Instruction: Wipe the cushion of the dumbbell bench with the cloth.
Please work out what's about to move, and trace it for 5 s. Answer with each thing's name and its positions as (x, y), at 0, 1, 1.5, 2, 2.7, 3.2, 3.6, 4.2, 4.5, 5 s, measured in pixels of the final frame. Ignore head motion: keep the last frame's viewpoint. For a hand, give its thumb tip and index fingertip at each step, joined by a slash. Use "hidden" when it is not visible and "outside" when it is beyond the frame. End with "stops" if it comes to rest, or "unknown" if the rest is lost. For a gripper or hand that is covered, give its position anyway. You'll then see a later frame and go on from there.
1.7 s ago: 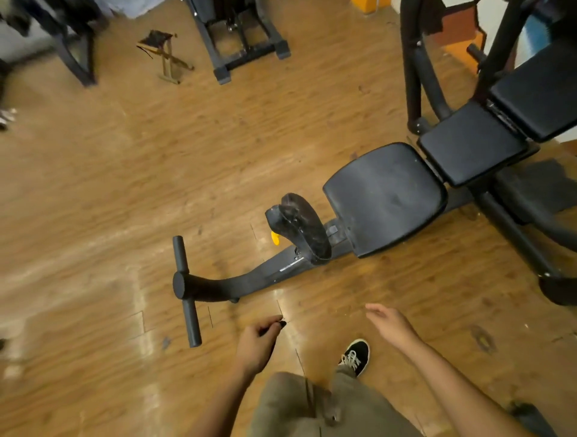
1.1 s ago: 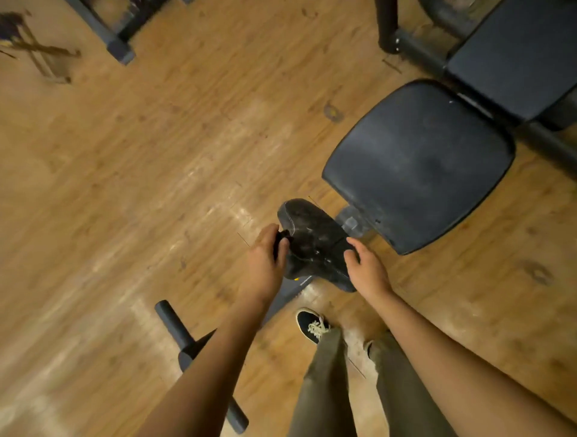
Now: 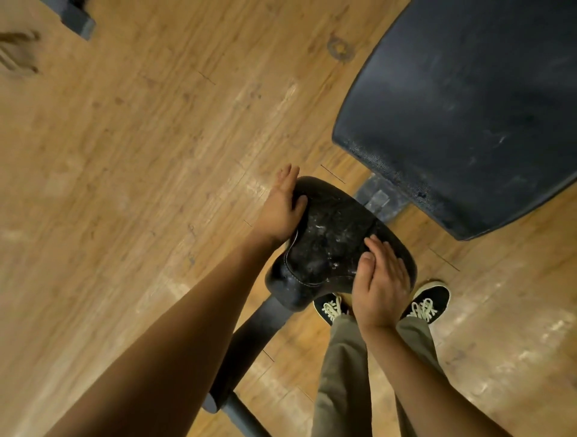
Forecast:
small dark gray cloth: hidden hidden hidden (298, 185) (323, 193) (347, 188) (312, 237) (324, 231) (329, 228) (338, 223)
left hand: (302, 198)/(296, 172) (312, 190)/(313, 180) (316, 193)/(321, 182) (305, 184)/(314, 176) (326, 192)/(334, 188) (343, 182)/(344, 185) (327, 236)/(341, 225) (343, 234)/(346, 223) (347, 202)/(353, 198) (344, 223)/(354, 211)

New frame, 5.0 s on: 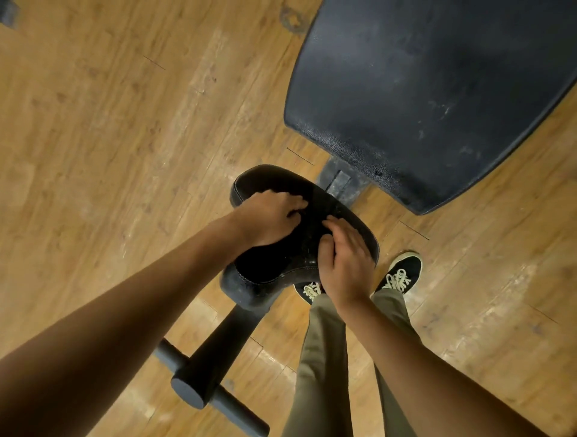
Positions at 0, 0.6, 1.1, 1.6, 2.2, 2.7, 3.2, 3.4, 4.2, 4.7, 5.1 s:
small dark gray cloth: (294, 213) (259, 215) (278, 219) (298, 176) (299, 181) (328, 195) (368, 233) (357, 212) (356, 259) (323, 207) (324, 209)
left hand: (299, 212)/(309, 198) (264, 190)/(268, 180) (259, 187)/(262, 172) (260, 187)/(265, 173) (273, 193)/(285, 183) (273, 191)/(285, 185) (272, 192)/(286, 186) (275, 192)/(286, 182) (264, 253)/(274, 234) (272, 267)/(280, 244) (273, 268)/(281, 248)
right hand: (331, 235)/(327, 222) (268, 205)/(269, 198) (271, 203)/(273, 193) (292, 177)/(295, 175) (301, 184)/(297, 173) (330, 200)/(325, 190) (372, 240)/(368, 226) (361, 214)/(355, 205) (356, 274)/(361, 255) (328, 214)/(321, 198) (333, 216)/(322, 201)

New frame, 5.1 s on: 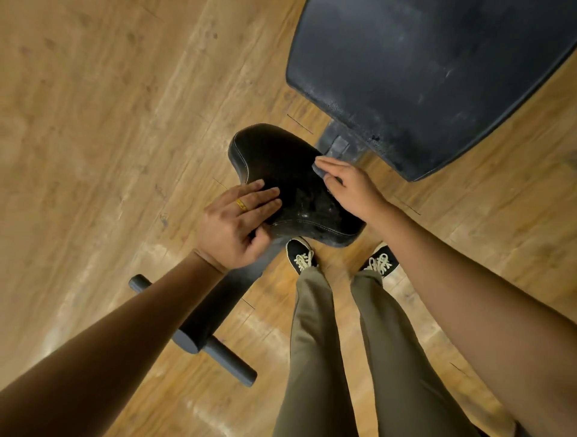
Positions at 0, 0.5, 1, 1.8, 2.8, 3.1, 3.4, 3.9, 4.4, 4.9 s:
small dark gray cloth: (320, 169) (342, 221) (317, 205) (306, 195) (272, 222) (335, 220) (306, 206) (328, 217) (324, 252) (253, 280)
left hand: (268, 215)/(276, 199) (264, 215)/(274, 199) (264, 215)/(274, 200) (263, 215)/(274, 199) (256, 200)/(274, 190) (259, 206)/(274, 192) (258, 205)/(272, 192) (257, 205)/(274, 192) (256, 204)/(273, 193) (207, 256)/(210, 225)
right hand: (328, 177)/(318, 162) (347, 232)/(346, 212) (327, 212)/(319, 194) (316, 204)/(312, 185) (272, 244)/(281, 221) (332, 240)/(346, 213) (302, 223)/(313, 205) (333, 237)/(336, 214) (333, 257)/(349, 244) (265, 274)/(268, 249)

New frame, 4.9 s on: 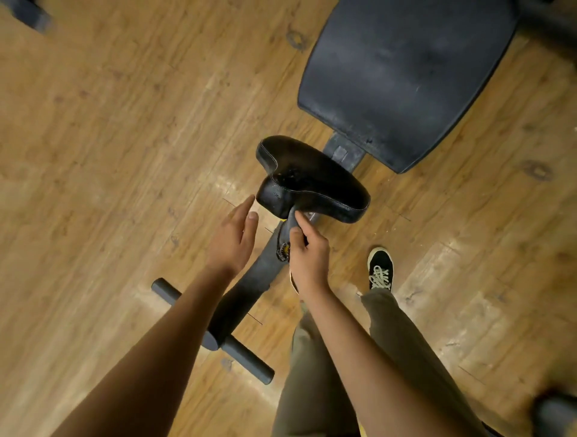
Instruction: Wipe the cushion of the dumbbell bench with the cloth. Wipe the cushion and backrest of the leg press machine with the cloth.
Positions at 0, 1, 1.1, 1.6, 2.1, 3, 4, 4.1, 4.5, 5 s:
small dark gray cloth: (288, 236) (318, 411) outside outside outside outside outside outside outside outside
left hand: (255, 212)/(253, 195) outside outside outside outside outside outside outside outside outside
right hand: (298, 229)/(298, 212) (306, 410)/(286, 402) outside outside outside outside outside outside outside outside

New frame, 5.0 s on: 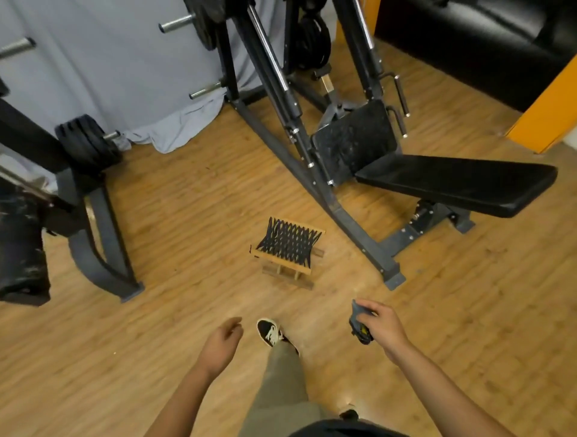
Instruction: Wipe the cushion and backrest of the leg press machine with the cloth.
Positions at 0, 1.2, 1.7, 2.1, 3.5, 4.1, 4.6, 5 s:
small dark gray cloth: (361, 323) (337, 144) (331, 151) (332, 155) (354, 120) (355, 124) (378, 103) (375, 104)
left hand: (240, 333)/(242, 326) (317, 134)/(321, 133) (315, 146)/(317, 142) (311, 146)/(314, 143) (354, 123)/(357, 116) (354, 124)/(360, 116) (377, 103)/(380, 100) (374, 103)/(378, 100)
right hand: (359, 317)/(356, 304) (336, 142)/(338, 139) (330, 150)/(335, 145) (330, 153)/(336, 148) (352, 129)/(359, 119) (360, 134)/(368, 132) stops

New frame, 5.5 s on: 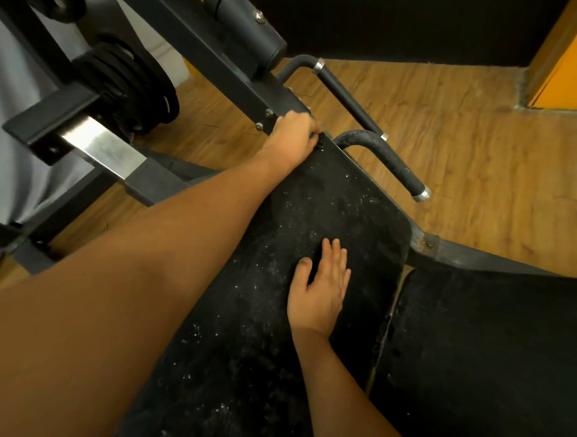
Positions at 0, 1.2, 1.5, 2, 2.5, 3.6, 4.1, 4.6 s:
small dark gray cloth: (318, 140) (250, 232) (266, 205) (218, 289) hidden hidden hidden hidden
left hand: (310, 134)/(318, 131) (247, 233)/(257, 215) (265, 206)/(275, 188) (211, 296)/(225, 276) (162, 366)/(179, 331) outside outside outside

